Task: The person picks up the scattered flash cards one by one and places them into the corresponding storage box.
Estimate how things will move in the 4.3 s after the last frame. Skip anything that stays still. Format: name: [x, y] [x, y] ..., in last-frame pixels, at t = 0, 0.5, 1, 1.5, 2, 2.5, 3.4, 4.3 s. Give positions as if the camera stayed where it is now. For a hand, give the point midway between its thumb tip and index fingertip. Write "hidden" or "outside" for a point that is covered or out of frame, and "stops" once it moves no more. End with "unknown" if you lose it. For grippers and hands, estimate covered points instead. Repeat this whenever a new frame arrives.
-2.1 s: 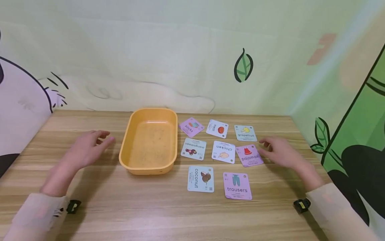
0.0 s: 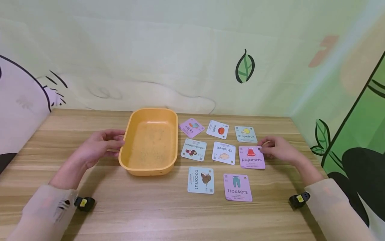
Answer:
purple pajamas flash card: [251, 157] [246, 148] [225, 143] [207, 144] [188, 144] [175, 143] [158, 156] [158, 156]
right hand: [251, 146] [248, 139] [231, 135] [215, 136] [197, 134] [186, 132] [172, 136] [195, 136]

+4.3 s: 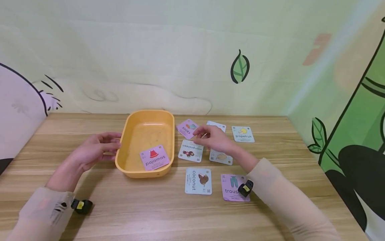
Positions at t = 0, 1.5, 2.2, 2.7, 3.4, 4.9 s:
light blue grapefruit flash card: [243, 134] [243, 134] [241, 134] [242, 135] [242, 137] [232, 132]
right hand: [192, 137] [238, 130] [239, 132] [239, 133] [243, 131] [236, 126]

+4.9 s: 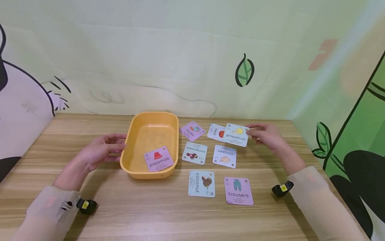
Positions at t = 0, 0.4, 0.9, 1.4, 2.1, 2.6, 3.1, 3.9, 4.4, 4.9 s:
light blue grapefruit flash card: [236, 135] [228, 135] [214, 136] [199, 138] [175, 142] [166, 146] [163, 154] [160, 156] stops
right hand: [240, 129] [232, 129] [220, 130] [206, 130] [185, 133] [176, 136] [173, 140] [188, 143] [198, 140] [211, 134]

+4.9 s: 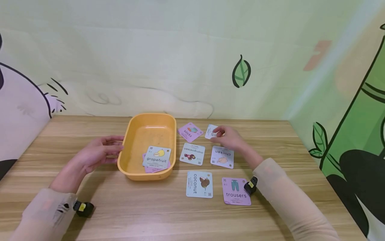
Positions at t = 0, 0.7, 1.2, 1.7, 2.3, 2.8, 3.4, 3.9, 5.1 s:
white meat flash card: [212, 132] [212, 132] [216, 133] [216, 134] [217, 134] [217, 134] [217, 135] [219, 131] [196, 136]
right hand: [208, 135] [216, 132] [217, 132] [217, 133] [219, 134] [221, 133] [222, 131] [223, 128] [203, 131]

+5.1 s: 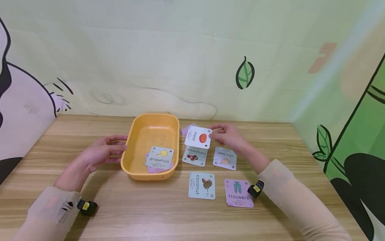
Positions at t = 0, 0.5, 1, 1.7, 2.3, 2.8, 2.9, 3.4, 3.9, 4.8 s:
white meat flash card: [199, 137] [187, 142] [178, 145] [166, 149] [160, 161] stops
right hand: [205, 131] [195, 134] [185, 136] [175, 139] [172, 143] [179, 144] [181, 145] [196, 146] [212, 147] [226, 154]

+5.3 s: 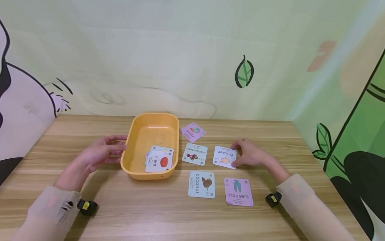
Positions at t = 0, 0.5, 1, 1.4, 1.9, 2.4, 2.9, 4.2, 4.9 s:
white chicken flash card: [224, 157] [225, 155] [223, 153] [222, 153] [223, 149] [219, 143] [212, 142] [179, 149] [165, 151]
right hand: [227, 154] [227, 153] [226, 149] [226, 144] [226, 140] [223, 134] [216, 134] [186, 137] [174, 140]

